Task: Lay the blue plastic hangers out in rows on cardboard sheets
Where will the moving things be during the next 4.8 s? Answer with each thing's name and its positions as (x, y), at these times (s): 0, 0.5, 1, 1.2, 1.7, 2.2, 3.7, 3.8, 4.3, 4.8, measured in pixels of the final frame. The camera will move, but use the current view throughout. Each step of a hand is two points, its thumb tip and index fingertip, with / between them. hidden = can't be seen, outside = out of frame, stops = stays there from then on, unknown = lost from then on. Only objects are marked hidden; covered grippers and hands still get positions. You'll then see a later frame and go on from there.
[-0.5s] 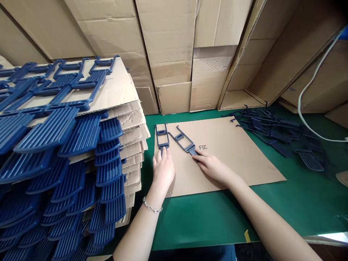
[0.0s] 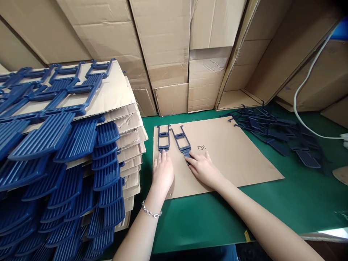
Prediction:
blue plastic hanger: (183, 143) (178, 142) stops
blue plastic hanger: hidden hidden hidden hidden (260, 114) (235, 123) (213, 148) (213, 148) (195, 140) (194, 140)
blue plastic hanger: hidden hidden hidden hidden (264, 110) (252, 85) (186, 159) (186, 159) (189, 164) (181, 155)
blue plastic hanger: hidden hidden hidden hidden (270, 113) (271, 108) (187, 180) (188, 181) (189, 188) (183, 179)
left hand: (165, 162)/(168, 152) (173, 161)/(168, 150) (176, 160)/(171, 144) (176, 160)/(173, 145) (178, 158)/(174, 143) (183, 157)/(180, 142) (187, 156)/(189, 153) (185, 155)/(188, 152) (190, 159)/(194, 156) (182, 153)/(181, 149)
right hand: (191, 164)/(185, 159) (184, 162)/(177, 152) (246, 131)/(249, 117) (248, 129)/(248, 124) (253, 117)/(253, 110) (252, 122)/(253, 107) (218, 140)/(220, 139) (212, 146)/(219, 144) (196, 149)/(198, 147) (195, 158)/(197, 159)

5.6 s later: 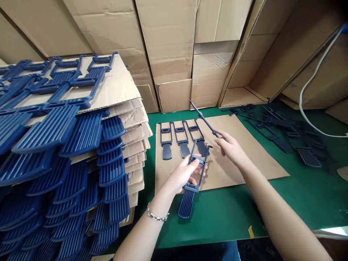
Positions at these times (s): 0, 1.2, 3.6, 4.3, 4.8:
blue plastic hanger: (209, 125) (211, 135) stops
blue plastic hanger: (193, 181) (188, 139) (222, 136) stops
blue plastic hanger: hidden hidden (267, 124) (253, 109) (207, 151)
bunch of blue plastic hangers: hidden hidden (274, 136) (286, 117) (222, 164)
left hand: (199, 159)/(201, 156) (188, 150)/(171, 136) (208, 180)/(209, 174) (210, 167)/(206, 153) (205, 160)/(208, 161)
right hand: (216, 139)/(213, 133) (204, 155)/(197, 143) (257, 127)/(273, 128) (254, 115)/(253, 115) (211, 153)/(210, 152)

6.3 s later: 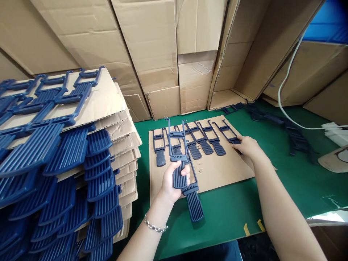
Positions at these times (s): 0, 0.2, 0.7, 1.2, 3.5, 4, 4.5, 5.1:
blue plastic hanger: (231, 136) (227, 135) (227, 134) (224, 134) stops
bunch of blue plastic hangers: (183, 170) (183, 170) (182, 169) (183, 170) hidden (191, 173) (218, 199) (230, 218)
blue plastic hanger: hidden hidden hidden hidden (229, 104) (241, 114) (242, 132) (246, 135)
right hand: (232, 144)/(235, 138) (228, 143)/(230, 136) (227, 144)/(230, 134) (224, 143)/(227, 134) (231, 105)/(228, 105) (232, 108)/(234, 112) (238, 126)/(236, 130) (242, 125)/(236, 130)

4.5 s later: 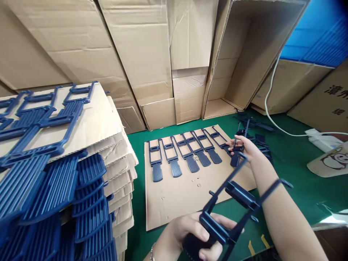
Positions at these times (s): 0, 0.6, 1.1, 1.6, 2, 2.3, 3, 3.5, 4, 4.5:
bunch of blue plastic hangers: (223, 221) (238, 244) (237, 236) (228, 227) (203, 213) (201, 210) (186, 190) (187, 189) (186, 178) (188, 185)
blue plastic hanger: (239, 145) (244, 151) (246, 163) (243, 167) (241, 169) (246, 175) stops
blue plastic hanger: hidden hidden (264, 149) (264, 149) (264, 149) (264, 147) (265, 144) (232, 172) (190, 175) (188, 186)
blue plastic hanger: hidden hidden (251, 142) (251, 142) (251, 142) (251, 142) (257, 137) (223, 178) (189, 186) (192, 202)
left hand: (206, 236)/(242, 227) (222, 254)/(259, 245) (221, 250)/(256, 239) (220, 236)/(250, 228) (197, 192)/(206, 203) (196, 190)/(200, 202) (182, 177)/(185, 184) (186, 181)/(195, 176) (185, 179)/(193, 171) (185, 178)/(198, 172)
right hand: (234, 137)/(232, 141) (238, 137)/(233, 141) (235, 162)/(245, 162) unknown

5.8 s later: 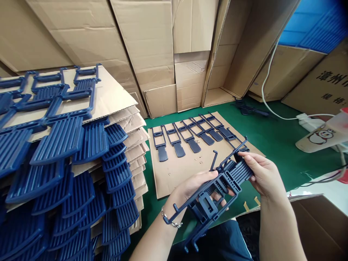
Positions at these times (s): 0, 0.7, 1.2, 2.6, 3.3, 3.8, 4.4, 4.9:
bunch of blue plastic hangers: (220, 178) (203, 166) (242, 203) (241, 198) (241, 198) (241, 198) (201, 166) (198, 165)
blue plastic hanger: (220, 190) (266, 145) (220, 124) (230, 129) (234, 161) (232, 158) (228, 154) (225, 153)
blue plastic hanger: (206, 207) (192, 178) (213, 216) (213, 208) (214, 209) (213, 209) (192, 178) (188, 172)
left hand: (217, 171)/(231, 183) (187, 152)/(207, 163) (212, 207)/(247, 199) (211, 197)/(244, 193) (220, 196)/(252, 195) (221, 194)/(254, 199) (190, 153)/(211, 170) (185, 148)/(200, 155)
right hand: (245, 155)/(239, 153) (247, 154)/(247, 153) (217, 137)/(219, 138) (232, 135)/(230, 142) (238, 165)/(241, 171) (234, 161)/(239, 157) (229, 161)/(235, 151) (227, 160)/(231, 152)

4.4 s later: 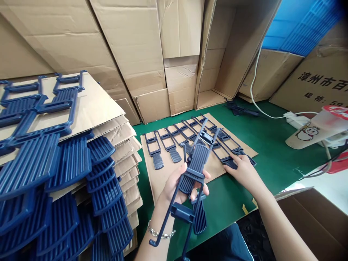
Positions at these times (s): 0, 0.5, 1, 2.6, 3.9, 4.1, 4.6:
bunch of blue plastic hangers: (198, 174) (195, 173) (198, 176) (231, 209) (229, 207) (225, 202) (224, 202)
blue plastic hanger: (189, 190) (184, 182) (182, 186) (209, 132) (213, 161) (210, 164) (209, 166)
left hand: (186, 161)/(208, 177) (180, 156)/(196, 162) (183, 158)/(200, 168) (203, 227)/(243, 202) (200, 224)/(243, 199) (201, 221)/(241, 197) (202, 220)/(243, 197)
right hand: (225, 164)/(230, 154) (223, 163)/(226, 155) (227, 155)/(231, 154) (201, 142)/(196, 143) (218, 172)/(215, 162) (213, 181)/(210, 175) (213, 185)/(206, 182)

